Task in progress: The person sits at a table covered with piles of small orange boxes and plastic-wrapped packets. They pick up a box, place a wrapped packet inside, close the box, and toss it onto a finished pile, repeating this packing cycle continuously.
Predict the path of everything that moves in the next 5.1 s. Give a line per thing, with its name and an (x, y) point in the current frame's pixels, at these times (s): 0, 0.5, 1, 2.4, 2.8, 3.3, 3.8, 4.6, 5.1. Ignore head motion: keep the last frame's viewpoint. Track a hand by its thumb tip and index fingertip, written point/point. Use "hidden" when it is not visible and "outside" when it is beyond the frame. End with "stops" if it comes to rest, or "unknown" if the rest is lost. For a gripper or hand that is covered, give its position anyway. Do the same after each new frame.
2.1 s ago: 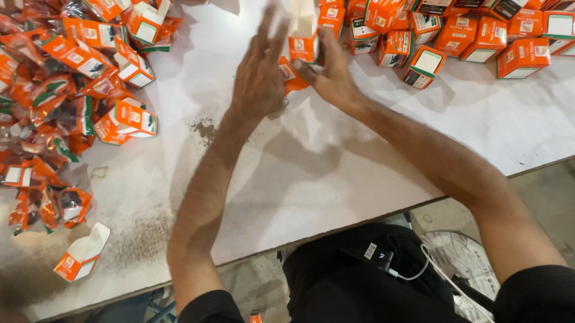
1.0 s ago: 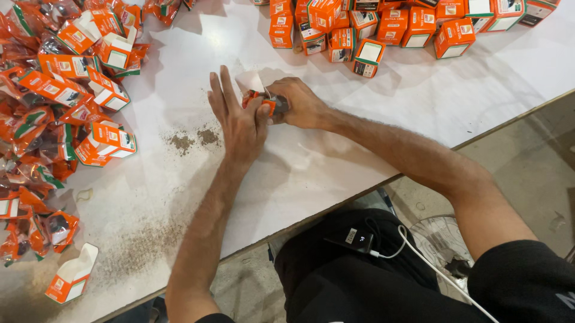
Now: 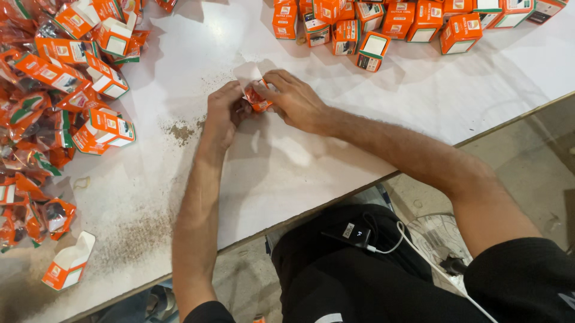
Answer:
small orange box: (112, 127) (112, 127) (112, 127) (253, 91) (264, 94) (269, 99) (255, 103) (257, 103) (261, 101)
orange plastic-wrapped packet: hidden hidden hidden hidden (193, 91) (253, 99) (245, 96) hidden hidden
left hand: (239, 89)/(246, 89) (265, 106)/(262, 90) (264, 99)/(259, 98) (119, 100)/(79, 91) (204, 90)/(191, 87) (250, 104)/(249, 94) (244, 89)/(242, 92) (243, 97)/(244, 85) (253, 109)/(252, 100)
right hand: (277, 109)/(254, 84) (268, 107)/(272, 79) (271, 109)/(262, 85) (255, 108)/(252, 71) (263, 106)/(259, 79) (269, 111)/(257, 89) (270, 114)/(258, 85) (271, 111)/(263, 83) (267, 113)/(260, 78)

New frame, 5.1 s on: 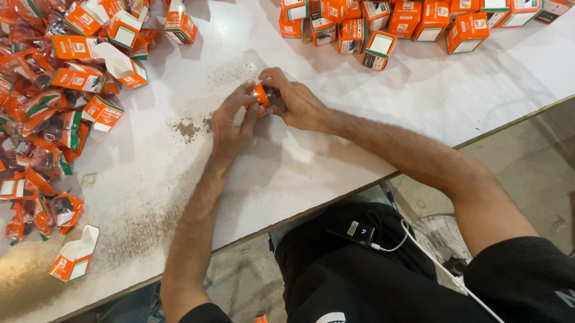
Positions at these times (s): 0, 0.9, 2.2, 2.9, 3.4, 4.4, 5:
small orange box: (181, 26) (181, 26) (181, 26) (246, 56) (291, 76) (286, 103) (280, 106)
orange plastic-wrapped packet: hidden hidden hidden (243, 100) (246, 82) (276, 106) (273, 102)
left hand: (255, 106)/(255, 98) (19, 18)/(17, 10) (237, 11)/outside (236, 122)/(230, 95) (257, 104)/(243, 76) (282, 111)/(276, 94) (280, 99)/(275, 90)
right hand: (269, 111)/(263, 76) (268, 128)/(246, 93) (272, 137)/(244, 113) (283, 64)/(266, 40) (284, 87)/(293, 64) (287, 124)/(282, 84) (284, 124)/(284, 77)

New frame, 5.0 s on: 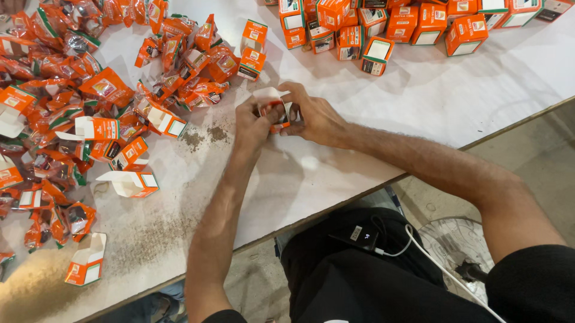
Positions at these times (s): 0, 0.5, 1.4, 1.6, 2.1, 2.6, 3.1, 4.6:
small orange box: (279, 115) (277, 117) (285, 116) (283, 117) (331, 65) stops
small orange box: (251, 64) (251, 64) (251, 64) (251, 64) (277, 75) (275, 97) (278, 112) (277, 113)
small orange box: (254, 36) (254, 36) (254, 36) (254, 36) (280, 54) (225, 36) (253, 35) (253, 35)
orange plastic-wrapped packet: hidden hidden hidden hidden hidden (209, 99) (230, 129) (267, 110)
left hand: (279, 108)/(274, 99) (263, 108)/(272, 104) (280, 125)/(278, 119) (278, 130)/(278, 121) (286, 86)/(267, 56) (209, 90)/(192, 73) (229, 137)/(230, 120) (270, 111)/(269, 100)
right hand: (284, 133)/(281, 87) (285, 131)/(276, 111) (281, 131)/(282, 102) (283, 131)/(275, 109) (285, 83)/(282, 73) (286, 112)/(283, 76) (283, 130)/(281, 97) (287, 121)/(270, 98)

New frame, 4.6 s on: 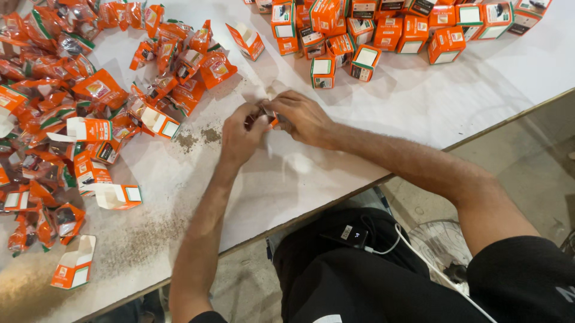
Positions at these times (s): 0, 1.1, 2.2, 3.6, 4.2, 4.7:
small orange box: (270, 118) (274, 114) hidden (340, 93) stops
small orange box: (248, 41) (248, 41) (266, 107) (278, 111) (266, 116) (266, 118)
orange plastic-wrapped packet: (216, 68) (216, 68) (220, 66) (268, 110) (258, 111) hidden
left hand: (264, 115)/(263, 105) (266, 126)/(265, 121) (224, 83)/(216, 56) (268, 109)/(266, 110) (260, 109)/(263, 102) (258, 105)/(257, 94)
right hand: (280, 125)/(264, 103) (275, 126)/(277, 104) (268, 125)/(265, 88) (275, 128)/(269, 96) (276, 128)/(264, 104) (281, 125)/(267, 108)

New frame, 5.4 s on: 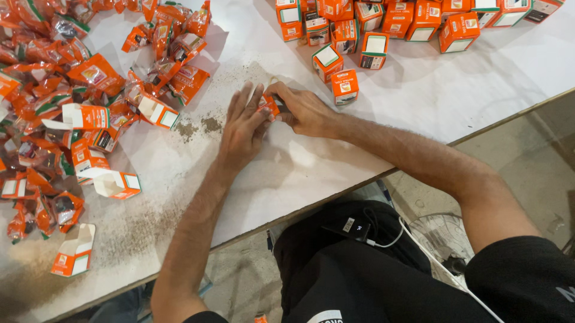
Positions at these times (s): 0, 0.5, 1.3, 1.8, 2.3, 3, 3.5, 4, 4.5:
small orange box: (272, 105) (298, 8) (311, 16) stops
small orange box: (159, 112) (156, 109) (269, 100) (276, 106) (272, 104) (268, 108) (270, 104) (281, 35) hidden
small orange box: (119, 184) (119, 184) (119, 184) (119, 184) (119, 184) (119, 184) (119, 184) (110, 187) (267, 104)
orange plastic-wrapped packet: (188, 82) (188, 82) (225, 96) (264, 110) (262, 102) hidden hidden hidden hidden
left hand: (268, 122)/(267, 114) (169, 112)/(142, 97) (223, 99)/(218, 89) (265, 116)/(265, 97) (258, 102)/(241, 92) (260, 97)/(259, 87) (266, 112)/(264, 105) (173, 153)/(127, 150) (256, 109)/(242, 86)
right hand: (280, 120)/(269, 91) (271, 85)/(274, 34) (274, 118)/(270, 85) (274, 121)/(269, 90) (271, 121)/(267, 87) (277, 117)/(268, 96) (272, 119)/(271, 92) (283, 72)/(281, 42) (270, 124)/(260, 86)

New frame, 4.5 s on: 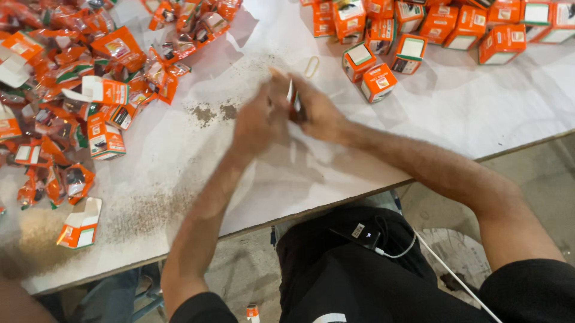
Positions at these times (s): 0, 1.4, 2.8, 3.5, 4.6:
left hand: (277, 102)/(265, 77) (282, 113)/(281, 93) (277, 89)/(278, 84) (277, 97)/(278, 82) (261, 126)/(264, 92)
right hand: (289, 119)/(283, 79) (290, 119)/(288, 88) (293, 115)/(289, 81) (296, 116)/(294, 100) (290, 119)/(273, 84)

